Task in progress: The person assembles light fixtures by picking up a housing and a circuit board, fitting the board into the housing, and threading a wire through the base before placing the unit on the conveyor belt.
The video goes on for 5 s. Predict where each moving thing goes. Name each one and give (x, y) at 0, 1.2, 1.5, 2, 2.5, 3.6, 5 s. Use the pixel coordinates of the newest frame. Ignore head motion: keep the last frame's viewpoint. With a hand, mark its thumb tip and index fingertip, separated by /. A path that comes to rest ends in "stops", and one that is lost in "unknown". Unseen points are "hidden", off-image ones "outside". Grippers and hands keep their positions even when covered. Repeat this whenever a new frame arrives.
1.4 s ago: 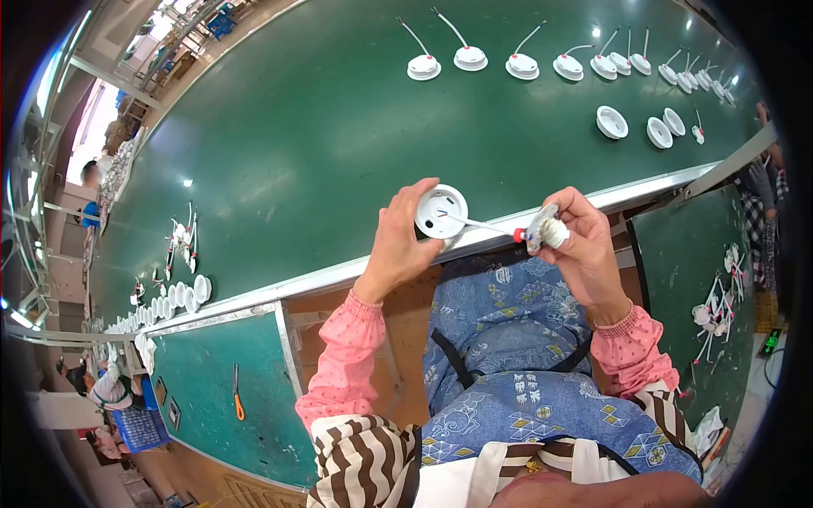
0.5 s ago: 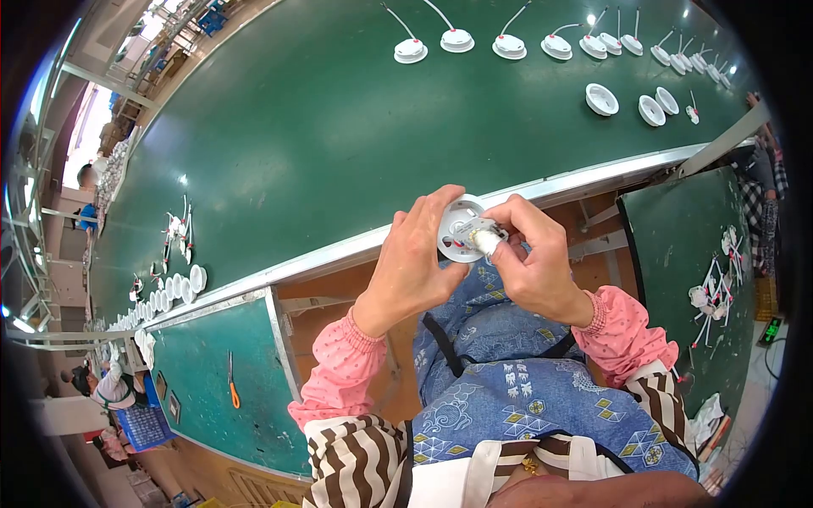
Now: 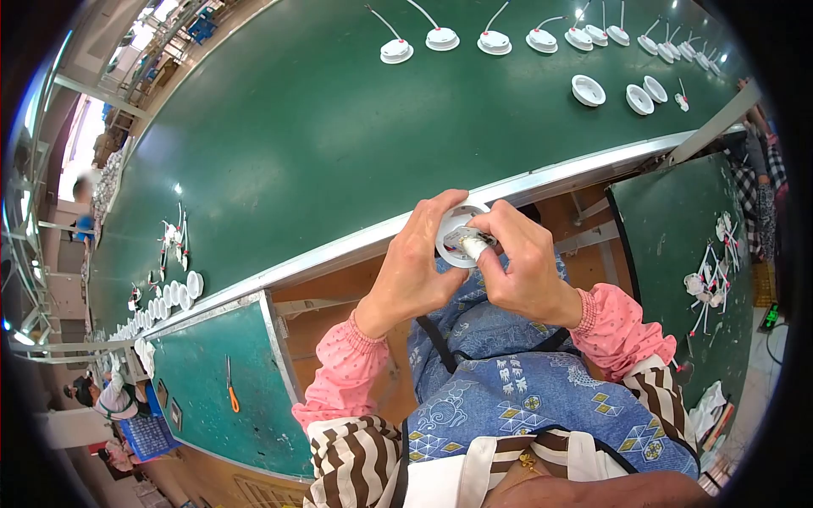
white round lamp housing: (465, 235) (492, 251) (499, 254) (510, 295) (497, 301) (495, 287) (446, 293)
LED circuit board with white wire: (467, 240) (500, 255) (508, 263) (524, 291) (509, 295) hidden hidden
left hand: (460, 265)/(462, 195) (473, 278)/(468, 213) (484, 282)/(484, 276) (478, 310)/(490, 307) (467, 316)/(478, 309) (485, 313)/(495, 302) (450, 305)/(430, 275)
right hand: (484, 246)/(478, 230) (513, 269)/(510, 252) (525, 274)/(518, 254) (508, 319)/(491, 280) (497, 328)/(477, 292) (482, 271)/(474, 274) (431, 296)/(415, 262)

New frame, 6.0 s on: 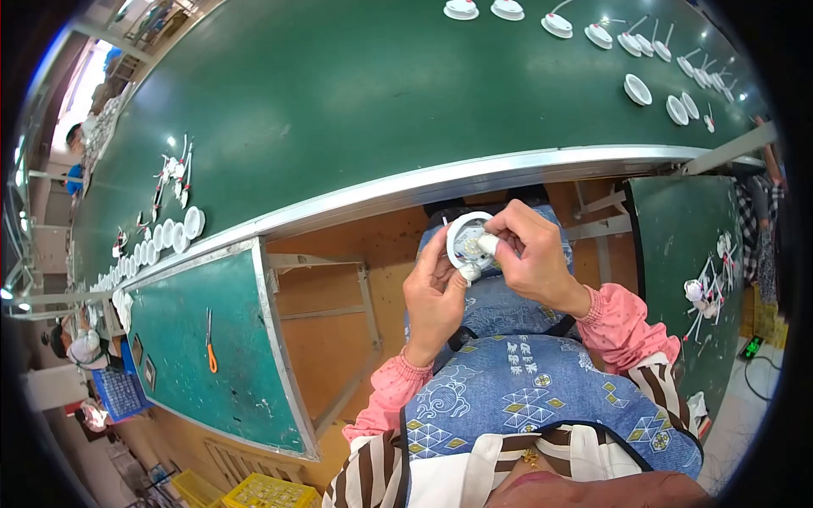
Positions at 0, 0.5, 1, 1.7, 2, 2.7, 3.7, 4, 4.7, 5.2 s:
white round lamp housing: (473, 241) (473, 243) (478, 255) (476, 253) (479, 256) (484, 253) (482, 258) (479, 250) (477, 246) (475, 231)
left hand: (469, 267)/(449, 225) (463, 253)/(455, 230) (469, 258)/(464, 236) (464, 259)/(460, 231) (472, 255)/(473, 233) (470, 252)/(469, 234) (467, 259)/(465, 239) (459, 257)/(461, 232) (459, 252)/(461, 227) (464, 253)/(454, 207)
right hand: (494, 240)/(494, 231) (492, 242)/(495, 232) (497, 249)/(479, 226) (484, 244)/(480, 231) (485, 246)/(485, 236) (488, 244)/(482, 236) (483, 249)/(482, 244) (483, 237)/(482, 232) (476, 237)/(475, 235) (478, 220)/(478, 216)

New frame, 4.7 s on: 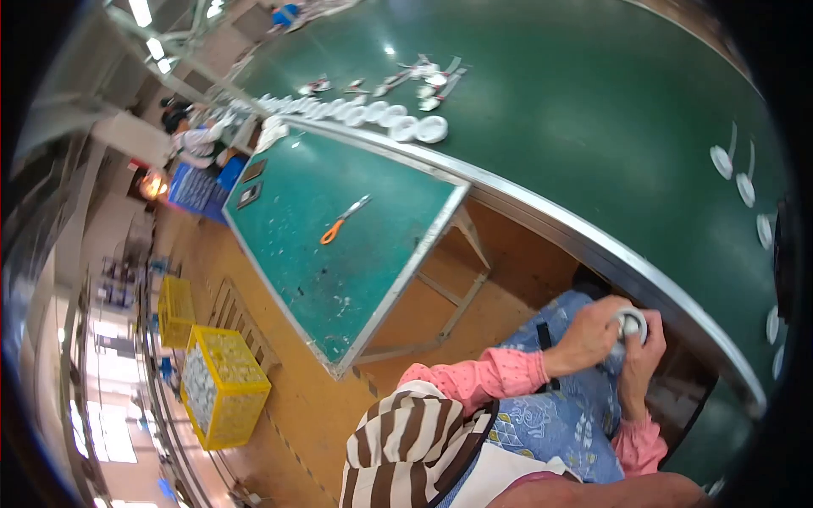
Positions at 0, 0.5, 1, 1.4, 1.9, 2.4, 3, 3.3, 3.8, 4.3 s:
white round lamp housing: (628, 329) (627, 319) (626, 318) (647, 333) (648, 335) (639, 341) (643, 333) (676, 331) (759, 313) (719, 185)
LED circuit board with white wire: (628, 329) (636, 315) (635, 316) (660, 332) hidden hidden hidden hidden hidden hidden
left hand: (616, 323)/(630, 308) (620, 326)/(636, 290) (629, 311)/(640, 292) (633, 320)/(655, 304) (633, 326)/(648, 321) (623, 319)/(637, 321) (617, 256)/(634, 228) (695, 301)/(698, 304) (775, 293)/(773, 292) (728, 157)/(723, 157)
right hand: (631, 322)/(631, 321) (644, 312)/(645, 310) (642, 311)/(644, 306) (661, 327)/(656, 315) (665, 320)/(659, 302) (665, 316)/(646, 316) (667, 302)/(649, 312) (708, 328)/(684, 316) (686, 369)/(668, 358) (674, 370)/(663, 366)

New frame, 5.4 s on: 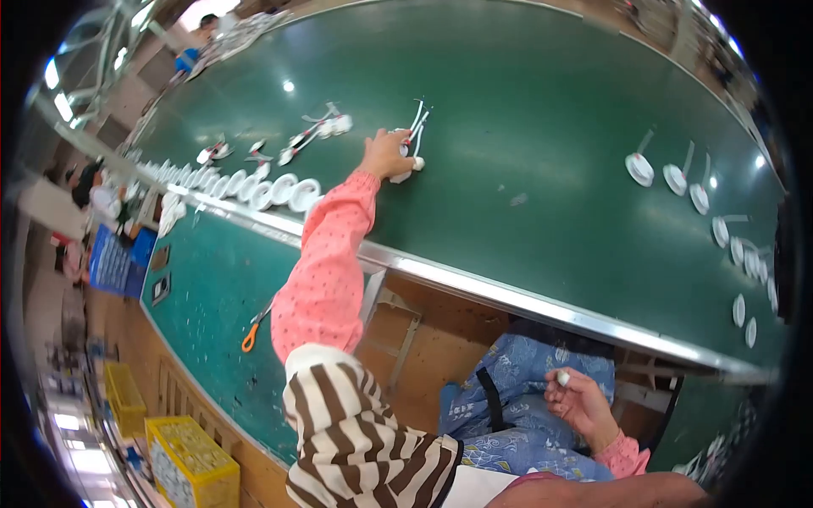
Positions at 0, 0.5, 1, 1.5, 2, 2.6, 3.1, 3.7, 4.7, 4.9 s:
bunch of wired LED circuit boards: (403, 160) (667, 279) (705, 295) (705, 295) (702, 287) (710, 294) (711, 306) stops
white round lamp housing: (305, 196) (305, 196) (305, 196) (305, 196) (379, 211) (660, 232) (704, 245) stops
white round lamp housing: (263, 196) (263, 196) (263, 196) (337, 212) (346, 215) (656, 265) (703, 299) stops
white round lamp housing: (283, 189) (283, 189) (283, 189) (283, 189) (344, 184) (530, 163) (605, 209) (663, 272) stops
LED circuit board with white wire: (343, 123) (343, 123) (343, 123) (343, 123) (343, 123) (343, 123) (343, 123) (390, 133) (629, 400) (637, 401)
left hand: (419, 165)/(408, 134) (649, 286)/(674, 263) (574, 278)/(587, 266) (334, 223)/(308, 201) (340, 195)/(326, 175) (661, 266)/(663, 237) (605, 208)/(603, 177) (392, 135)/(380, 125) (600, 384)/(618, 382) (610, 396)/(619, 396)
right hand: (561, 377)/(549, 378) (570, 383)/(560, 385) (663, 353)/(661, 336) (697, 302)/(706, 284) (698, 301)/(707, 286) (702, 323)/(714, 303) (673, 330)/(678, 307) (639, 325)/(638, 306) (632, 386)/(628, 384) (636, 398)/(631, 393)

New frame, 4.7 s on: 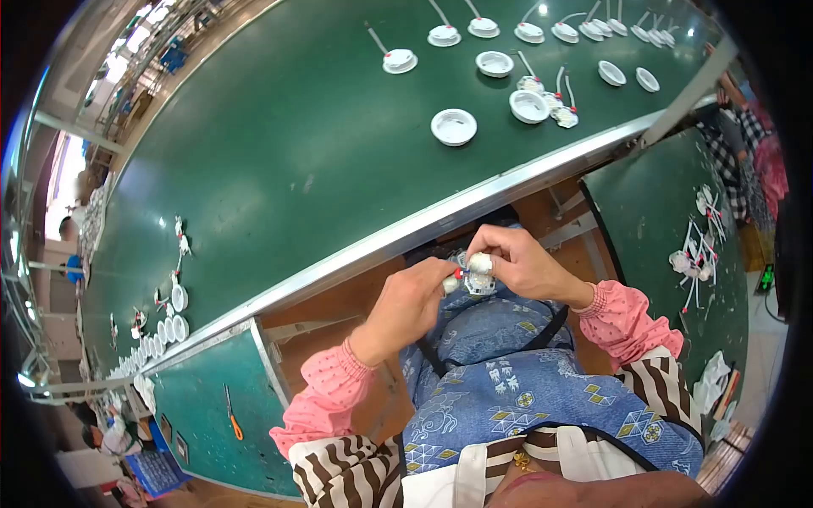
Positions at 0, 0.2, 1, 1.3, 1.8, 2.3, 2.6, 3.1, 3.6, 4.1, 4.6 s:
white round lamp housing: (453, 126) (453, 126) (453, 126) (453, 126) (439, 181) (436, 213) (461, 231) (477, 251) (491, 258) (491, 272) (482, 261)
LED circuit board with white wire: (479, 276) (491, 269) (548, 243) (600, 187) (565, 194) (507, 246) (480, 229) (477, 253) (491, 260) (499, 272) (486, 263)
left hand: (436, 284)/(455, 267) (458, 286)/(469, 278) (431, 285)/(444, 278) (452, 150)/(438, 109) (427, 209)/(447, 149) (430, 246)/(435, 178) (459, 267)/(458, 194) (467, 287)/(482, 216) (468, 290)/(468, 221) (467, 283)/(475, 278) (461, 284)/(468, 276)
right hand: (472, 260)/(472, 259) (486, 267)/(481, 265) (549, 238)/(543, 232) (602, 180)/(597, 178) (564, 195)/(560, 192) (513, 243)/(499, 236) (491, 233)/(479, 219) (489, 268)/(482, 258) (497, 278)/(495, 269) (509, 285)/(510, 273) (501, 286)/(498, 259)

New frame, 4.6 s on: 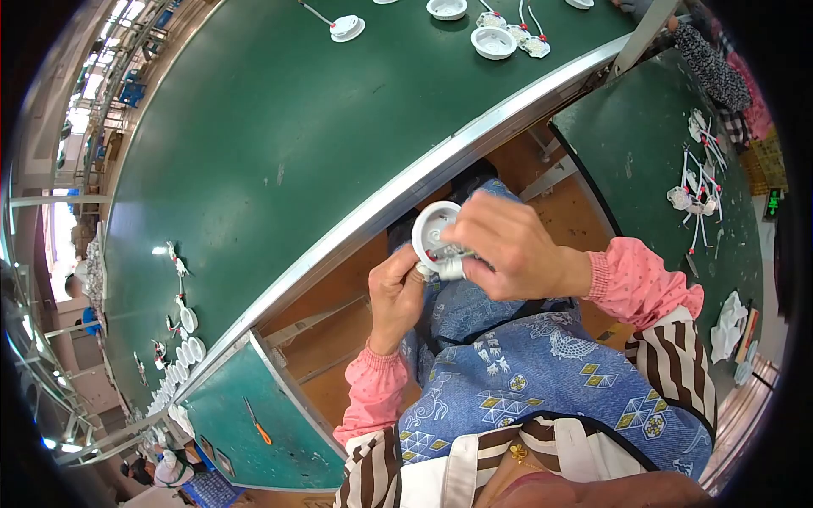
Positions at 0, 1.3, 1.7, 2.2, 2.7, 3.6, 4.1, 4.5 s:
white round lamp housing: (443, 236) (446, 263) (423, 279) (422, 257) (423, 260) (416, 256) (427, 259) (419, 266)
LED circuit board with white wire: (446, 239) (463, 254) (448, 256) (430, 258) (428, 260) (420, 256) (430, 258) (423, 264)
left hand: (429, 263)/(435, 253) (430, 291)/(441, 272) (428, 287)/(413, 248) (424, 275)/(400, 244) (422, 268)/(406, 247) (420, 262)/(401, 238) (423, 258)/(419, 239) (407, 267)/(404, 242)
right hand: (466, 261)/(451, 237) (456, 288)/(425, 251) (444, 282)/(389, 250) (450, 244)/(442, 242) (444, 247)/(434, 228) (426, 245)/(418, 233) (436, 246)/(430, 238) (429, 252)/(424, 242)

